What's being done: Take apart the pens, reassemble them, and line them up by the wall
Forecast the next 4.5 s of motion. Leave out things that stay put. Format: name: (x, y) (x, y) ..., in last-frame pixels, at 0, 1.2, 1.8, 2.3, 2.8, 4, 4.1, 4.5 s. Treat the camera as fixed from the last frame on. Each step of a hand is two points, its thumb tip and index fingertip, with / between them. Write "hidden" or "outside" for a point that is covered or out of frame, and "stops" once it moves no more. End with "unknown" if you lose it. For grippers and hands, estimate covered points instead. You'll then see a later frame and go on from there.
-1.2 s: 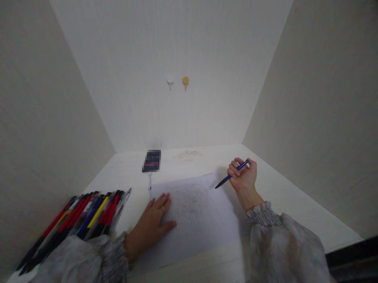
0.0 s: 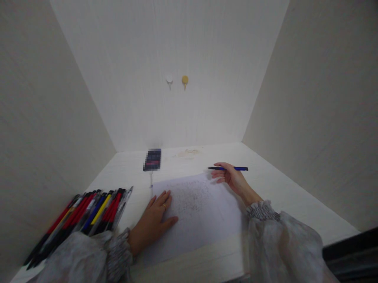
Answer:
blue pen with black grip: (228, 168) (224, 174) (225, 173) (245, 166) (291, 176) stops
right hand: (222, 165)/(218, 167) (214, 174)/(218, 181) (216, 175)/(220, 181) (238, 164)/(237, 174) (295, 177)/(290, 177) (296, 181)/(294, 183) stops

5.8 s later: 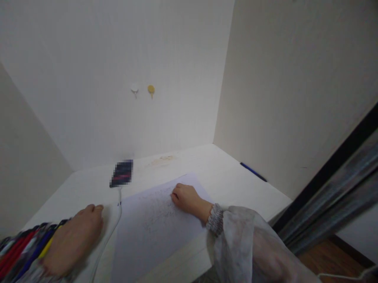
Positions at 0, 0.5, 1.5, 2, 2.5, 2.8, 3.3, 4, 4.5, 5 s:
clear pen, front barrel: hidden hidden (106, 213) (128, 222) (138, 212) (141, 207) (130, 206) (131, 207) (132, 205) (146, 196)
red pen with black grip: hidden hidden (83, 249) (97, 227) (108, 208) stops
right hand: (173, 195)/(175, 197) (173, 194)/(175, 197) (172, 193)/(174, 198) (138, 212)/(141, 219) (133, 215)/(137, 210) (142, 207)/(144, 202) (154, 200)/(155, 207) (155, 205)/(155, 213) (157, 203)/(155, 200) (166, 193)/(165, 195)

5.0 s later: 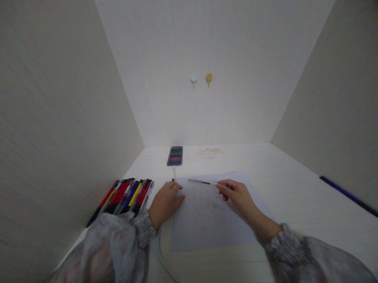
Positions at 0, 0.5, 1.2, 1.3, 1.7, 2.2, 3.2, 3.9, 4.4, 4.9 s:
clear pen, front barrel: (198, 182) (192, 193) (192, 195) (192, 195) (192, 194) (191, 196) (187, 197) (186, 197) (186, 197) (189, 200)
clear pen rear barrel: hidden hidden hidden hidden hidden (219, 199) (242, 189) (242, 187) (240, 187) (240, 188)
black ink refill: hidden hidden hidden hidden hidden (201, 197) (198, 199) (198, 199) (198, 201) (200, 205)
left hand: (183, 196)/(184, 189) (186, 195)/(186, 190) (187, 194)/(187, 194) (187, 195)/(188, 194) (186, 194)/(187, 193) (188, 198)/(188, 194) (187, 198)/(187, 195) stops
right hand: (218, 185)/(216, 187) (214, 192)/(212, 196) (214, 190)/(214, 197) (213, 193)/(216, 198) (216, 188)/(215, 198) (215, 189)/(213, 193) (244, 190)/(243, 185) (248, 187)/(240, 183) (249, 188)/(243, 184) (238, 189)/(236, 190)

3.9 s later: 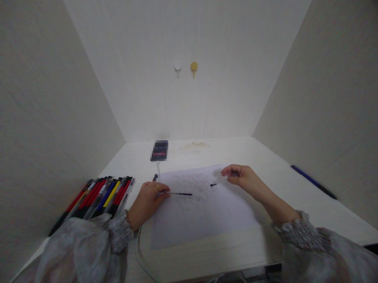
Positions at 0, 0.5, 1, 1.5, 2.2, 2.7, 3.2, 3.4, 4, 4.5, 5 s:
clear pen, front barrel: (169, 193) (169, 193) (172, 195) (172, 195) (172, 197) (173, 196) (176, 197) (175, 198) hidden hidden hidden
clear pen rear barrel: (224, 178) (223, 179) (222, 180) hidden hidden hidden (226, 186) stops
black ink refill: (181, 193) (182, 195) (183, 199) (184, 200) (183, 200) (184, 200) (184, 201) (184, 201) (200, 193) (198, 194) (199, 201)
left hand: (169, 194)/(170, 191) (169, 194)/(169, 191) (170, 195)/(172, 193) (170, 196)/(172, 194) (170, 196)/(171, 195) (170, 196)/(173, 195) (172, 198)/(179, 194) (173, 199)/(179, 196) (168, 195)/(174, 194) (163, 195)/(178, 195) (166, 198)/(177, 196)
right hand: (230, 179)/(223, 175) (231, 180)/(226, 176) (221, 181)/(219, 182) (213, 185)/(211, 185) (214, 177)/(213, 178) (216, 184)/(215, 189) (193, 202)/(193, 200) (191, 204)/(190, 204) (212, 197)/(209, 199) (208, 201)/(205, 201) (207, 207)/(199, 205)

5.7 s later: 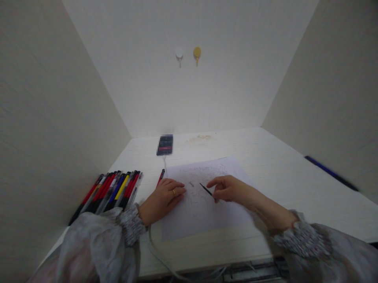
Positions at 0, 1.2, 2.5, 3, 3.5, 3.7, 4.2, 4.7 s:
red pen with black grip: (161, 178) (161, 178) (161, 178) (160, 193) (160, 193) (159, 194) (157, 182) (155, 181)
black ink refill: (207, 190) hidden (210, 188) (210, 188) (210, 188) (210, 188) (209, 186) (204, 178)
left hand: (183, 197)/(188, 192) (185, 203)/(189, 192) (183, 200)/(188, 191) (167, 176)/(167, 176) (167, 176)/(167, 178) (169, 176)/(168, 179) (170, 177)/(170, 180) (170, 177)/(171, 180)
right hand: (214, 196)/(206, 189) (199, 185)/(200, 183) (239, 175)/(245, 181) (277, 166)/(278, 174) (270, 169)/(271, 176) (267, 170)/(268, 178) (210, 192)/(213, 190) (207, 184)/(208, 181)

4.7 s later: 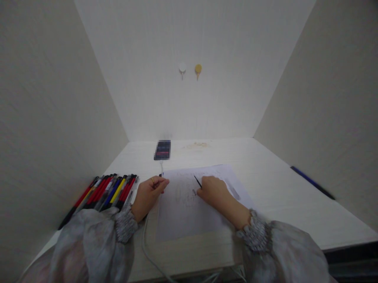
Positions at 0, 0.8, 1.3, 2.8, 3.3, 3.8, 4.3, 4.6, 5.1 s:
black ink refill: (199, 183) (193, 181) (187, 178) (176, 190) (177, 193) (181, 177) (182, 176) (179, 181) (175, 188)
small metal spring: (194, 193) (183, 190) (175, 188) (170, 183) (174, 176) (177, 170) (179, 169) (176, 173) (170, 182)
left hand: (168, 181)/(168, 184) (175, 192)/(176, 195) (174, 191)/(174, 186) (167, 179)/(166, 178) (173, 189)/(174, 187) (180, 198)/(175, 197) (176, 189)/(173, 189) (166, 176)/(166, 169) (165, 176)/(166, 173)
right hand: (202, 189)/(203, 186) (194, 191)/(194, 189) (175, 189)/(178, 193) (181, 198)/(179, 205) (178, 199)/(178, 202) (183, 187)/(182, 192) (183, 186)/(183, 192) (181, 190)/(181, 196) (178, 196)/(179, 203)

